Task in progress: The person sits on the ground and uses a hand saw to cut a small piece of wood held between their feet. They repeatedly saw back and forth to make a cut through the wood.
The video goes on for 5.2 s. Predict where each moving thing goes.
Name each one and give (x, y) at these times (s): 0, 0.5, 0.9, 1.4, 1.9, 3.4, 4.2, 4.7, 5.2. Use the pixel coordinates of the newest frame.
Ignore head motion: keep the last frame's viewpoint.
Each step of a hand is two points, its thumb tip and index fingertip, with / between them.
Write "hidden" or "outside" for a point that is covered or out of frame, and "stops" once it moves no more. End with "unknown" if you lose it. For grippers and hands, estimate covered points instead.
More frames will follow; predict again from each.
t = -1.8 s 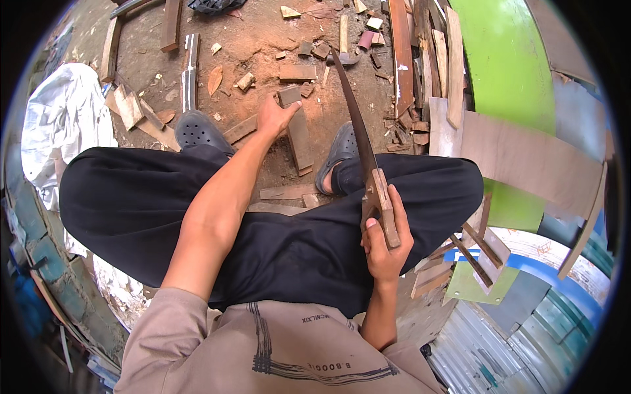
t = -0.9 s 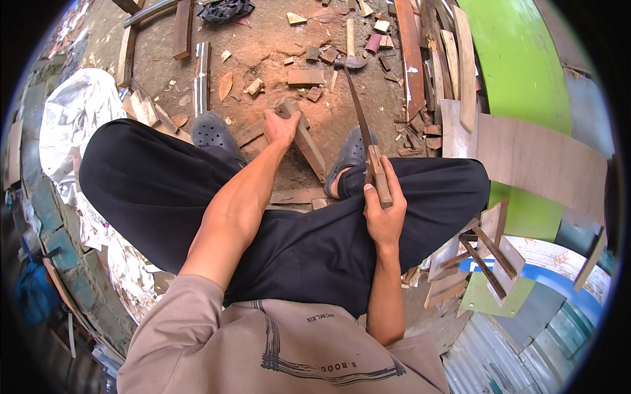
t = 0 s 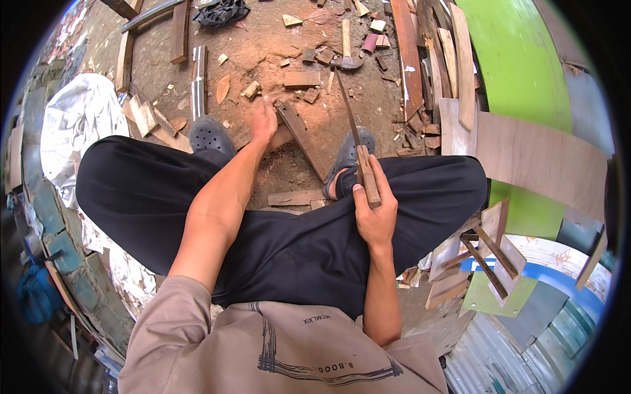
hand saw with wooden handle: (359, 144) (355, 151) (323, 154) (317, 167) (323, 174) (321, 166) (315, 184) (295, 150) (293, 140)
short dark wooden plank: (303, 139) (295, 141) (283, 140) (287, 136) (297, 132) (291, 134) (291, 131) (300, 130) (307, 128)
left hand: (280, 99)/(274, 97) (301, 113)/(285, 91) (298, 115)/(283, 92) (287, 113)/(275, 95) (278, 107)/(274, 100) (284, 113)/(279, 102) (274, 110)/(269, 102) (271, 108)/(271, 109) (265, 110)/(266, 111)
right hand: (360, 186)/(374, 156) (361, 198)/(373, 168) (335, 209)/(348, 173) (330, 220)/(339, 183) (335, 228)/(344, 193) (334, 220)/(342, 186) (328, 236)/(333, 203) (299, 201)/(308, 160) (295, 189)/(304, 149)

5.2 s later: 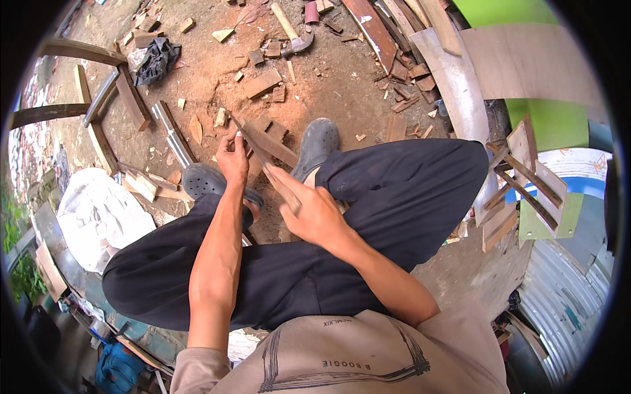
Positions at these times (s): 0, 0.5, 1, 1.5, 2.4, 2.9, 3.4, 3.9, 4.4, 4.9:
hand saw with wooden handle: (264, 163) (262, 162) (263, 164) (259, 155) (262, 143) (307, 191) (317, 179) (310, 188) (309, 197) (261, 132)
short dark wooden plank: (271, 146) (269, 145) (271, 146) (270, 146) (273, 143) (276, 142) (278, 141) (278, 137) stops
left hand: (239, 134)/(242, 133) (228, 135)/(239, 129) (224, 139)/(236, 132) (224, 140)/(236, 133) (231, 133)/(242, 127) (242, 125)/(241, 123) (272, 120)/(236, 114) (268, 119)/(239, 111) (247, 120)/(243, 116) (242, 123)/(239, 119)
right hand: (288, 208)/(279, 167) (288, 202)/(278, 162) (291, 211)/(280, 169) (286, 199)/(274, 160) (288, 174)/(275, 143) (343, 235)/(332, 200) (352, 233)/(346, 199) (343, 235)/(334, 201) (344, 250)/(334, 217) (280, 177)/(272, 141)

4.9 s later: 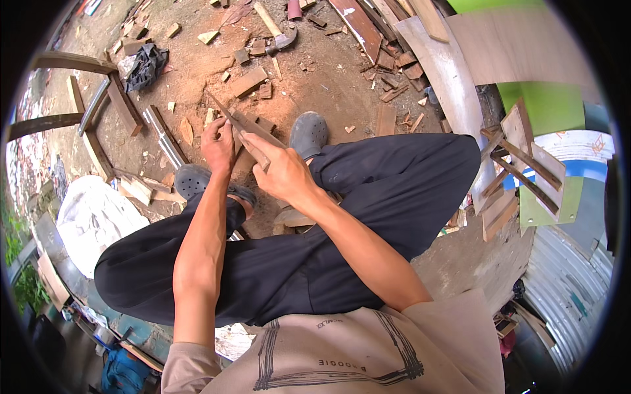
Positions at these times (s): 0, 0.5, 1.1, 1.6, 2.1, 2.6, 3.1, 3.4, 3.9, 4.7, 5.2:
hand saw with wooden handle: (240, 130) (234, 129) (251, 157) (276, 177) (249, 146) (238, 128) (242, 129) (280, 173) (262, 159) (246, 154) (237, 154)
short dark wooden plank: (261, 133) (256, 138) (253, 139) (257, 140) (256, 139) (255, 136) (257, 137) (252, 142) (253, 144) (260, 147) (265, 141)
left hand: (225, 124)/(222, 120) (223, 132)/(221, 129) (225, 127)/(220, 126) (227, 128)/(223, 126) (226, 128)/(221, 129) (224, 130)/(219, 132) (226, 130)/(221, 132) (226, 130)/(221, 133) (229, 130)/(225, 132) (238, 131)/(225, 125) (261, 132)/(242, 124)
right hand: (262, 172)/(251, 138) (257, 172)/(245, 136) (285, 194)/(267, 156) (313, 224)/(294, 183) (279, 185)/(264, 148) (258, 164)/(247, 131) (268, 167)/(255, 136) (319, 220)/(301, 176) (306, 198)/(285, 163) (283, 188)/(267, 152) (277, 185)/(260, 153)

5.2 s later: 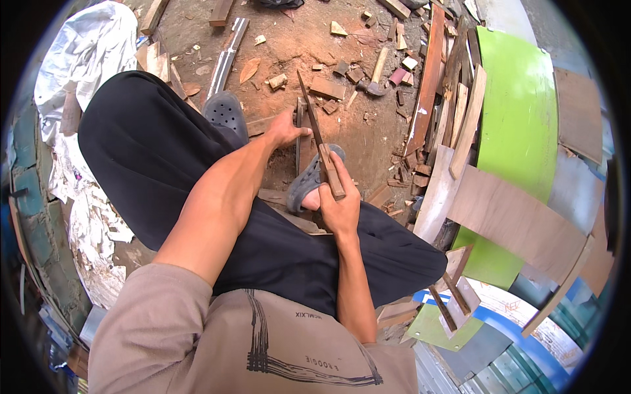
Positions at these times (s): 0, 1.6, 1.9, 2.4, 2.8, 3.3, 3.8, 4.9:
hand saw with wooden handle: (317, 138) (317, 148) (326, 144) (322, 165) (318, 142) (325, 164) (333, 176) (327, 164)
left hand: (310, 132)/(297, 111) (300, 109)/(297, 102) (302, 106)/(299, 99) (298, 105)/(294, 100) (301, 105)/(298, 100) (296, 104)/(292, 99) (288, 103)/(286, 100) (287, 102)/(286, 101)
right hand: (326, 186)/(332, 154) (311, 190)/(325, 155) (323, 188)/(333, 155) (324, 213)/(334, 174) (317, 184)/(327, 151) (319, 205)/(334, 170) (319, 224)/(343, 185) (317, 208)/(335, 172)

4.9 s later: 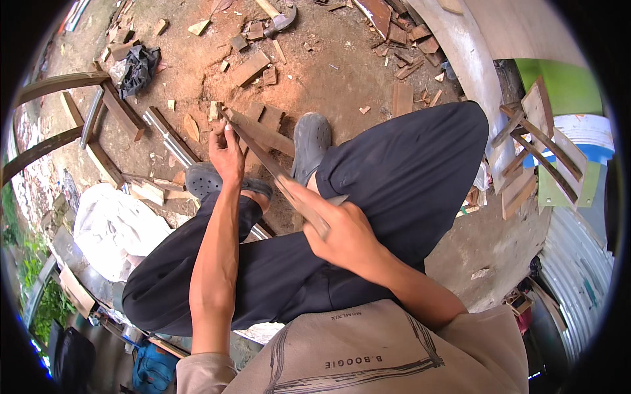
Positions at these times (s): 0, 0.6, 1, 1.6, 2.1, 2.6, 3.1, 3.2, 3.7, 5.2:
hand saw with wooden handle: (272, 169) (240, 131) (289, 191) (269, 169) (276, 184) (286, 190) (280, 187) (268, 174) (279, 184) (255, 186)
short dark wooden plank: (261, 133) (263, 130) (262, 134) (263, 134) (261, 137) (261, 138) (259, 138) (262, 137) (260, 137) (224, 165)
left hand: (227, 127)/(229, 124) (227, 125)/(232, 125) (221, 133)/(228, 124) (222, 135)/(230, 125) (222, 140)/(225, 128) (220, 133)/(233, 133) (219, 136)/(230, 130) (219, 134)/(230, 128) (217, 137)/(228, 129) (298, 205)/(313, 179)
right hand: (302, 211)/(284, 169) (273, 175)/(256, 141) (327, 252)/(306, 203) (303, 213)/(280, 173) (308, 234)/(287, 189) (324, 246)/(301, 200) (319, 234)/(293, 191) (304, 215)/(282, 176) (311, 231)/(290, 187) (303, 251)/(308, 194)

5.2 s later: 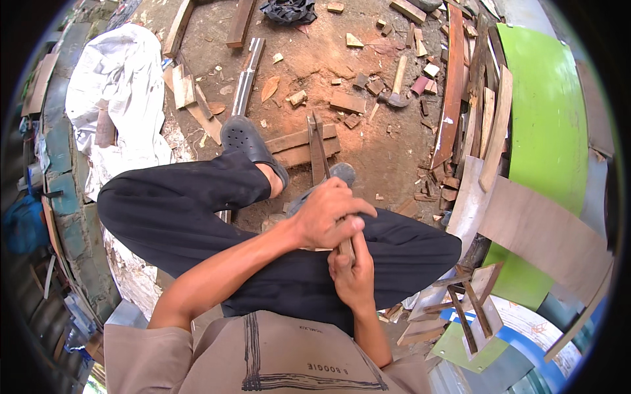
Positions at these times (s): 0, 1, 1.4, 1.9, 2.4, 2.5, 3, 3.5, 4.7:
hand saw with wooden handle: (328, 182) (299, 151) (296, 152) (309, 141) (306, 138) (310, 136) (308, 138) (308, 139) (304, 143)
short dark wooden plank: (317, 150) (317, 150) (300, 162) (316, 156) (317, 142) (319, 139) (315, 143) (321, 146) (305, 150)
left hand: (358, 219)/(366, 212) (272, 141)/(274, 132) (309, 154)/(279, 136) (325, 146)/(302, 123) (329, 145)/(307, 122) (330, 144)/(307, 118) (327, 150)/(306, 120) (329, 149)/(312, 130) (314, 150)/(303, 139)
right hand: (332, 250)/(343, 217) (304, 187)/(313, 160) (311, 185)/(315, 161) (318, 166)/(327, 146) (317, 152)/(325, 138) (319, 150)/(327, 135) (324, 166)/(329, 146) (315, 149)/(326, 136) (305, 175)/(316, 152)

